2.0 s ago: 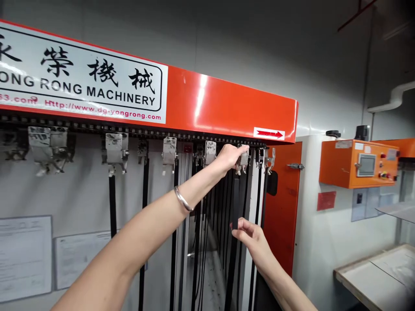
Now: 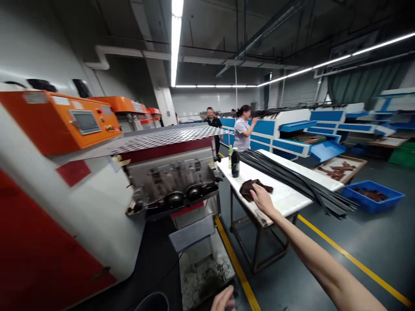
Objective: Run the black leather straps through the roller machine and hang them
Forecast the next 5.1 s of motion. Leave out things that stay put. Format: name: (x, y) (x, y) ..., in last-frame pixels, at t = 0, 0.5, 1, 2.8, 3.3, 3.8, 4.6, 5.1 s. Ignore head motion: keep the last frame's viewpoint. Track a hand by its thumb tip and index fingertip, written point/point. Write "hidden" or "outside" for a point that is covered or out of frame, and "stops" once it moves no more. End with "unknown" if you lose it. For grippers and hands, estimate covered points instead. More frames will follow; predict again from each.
black leather strap: hidden hidden (303, 169) hidden (172, 142) (157, 125) (162, 138) (171, 153)
right hand: (252, 192)/(251, 187) (275, 178)/(275, 174) (297, 170)/(302, 174) unknown

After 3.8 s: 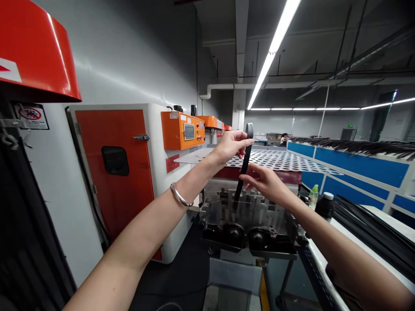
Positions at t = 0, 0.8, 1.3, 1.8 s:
black leather strap: (249, 143) (248, 158) (252, 176) (251, 174)
left hand: (256, 143)/(251, 145) (254, 162)/(249, 165) (253, 191)/(246, 194) outside
right hand: (241, 178)/(246, 182) (248, 185)/(252, 191) (261, 260)/(271, 273) (247, 264)/(247, 258)

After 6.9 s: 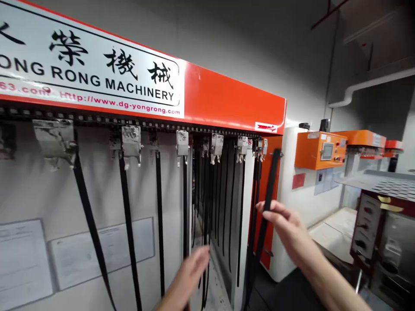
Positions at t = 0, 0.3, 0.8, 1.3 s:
black leather strap: (263, 228) (241, 221) (245, 210) (244, 206)
left hand: (211, 242)/(215, 233) (250, 149)/(242, 148) (247, 136)/(247, 146) (253, 148)/(247, 153)
right hand: (264, 213)/(264, 211) (241, 219)/(244, 225) (243, 200)/(245, 204) (242, 192)/(244, 196)

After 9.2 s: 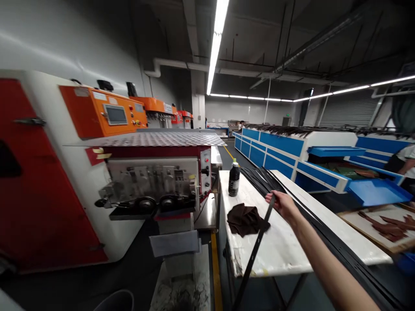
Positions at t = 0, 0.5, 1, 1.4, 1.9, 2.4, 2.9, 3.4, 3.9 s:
black leather strap: hidden hidden (111, 181) (118, 185) (115, 106) (126, 124) (127, 129) (138, 146) (171, 159)

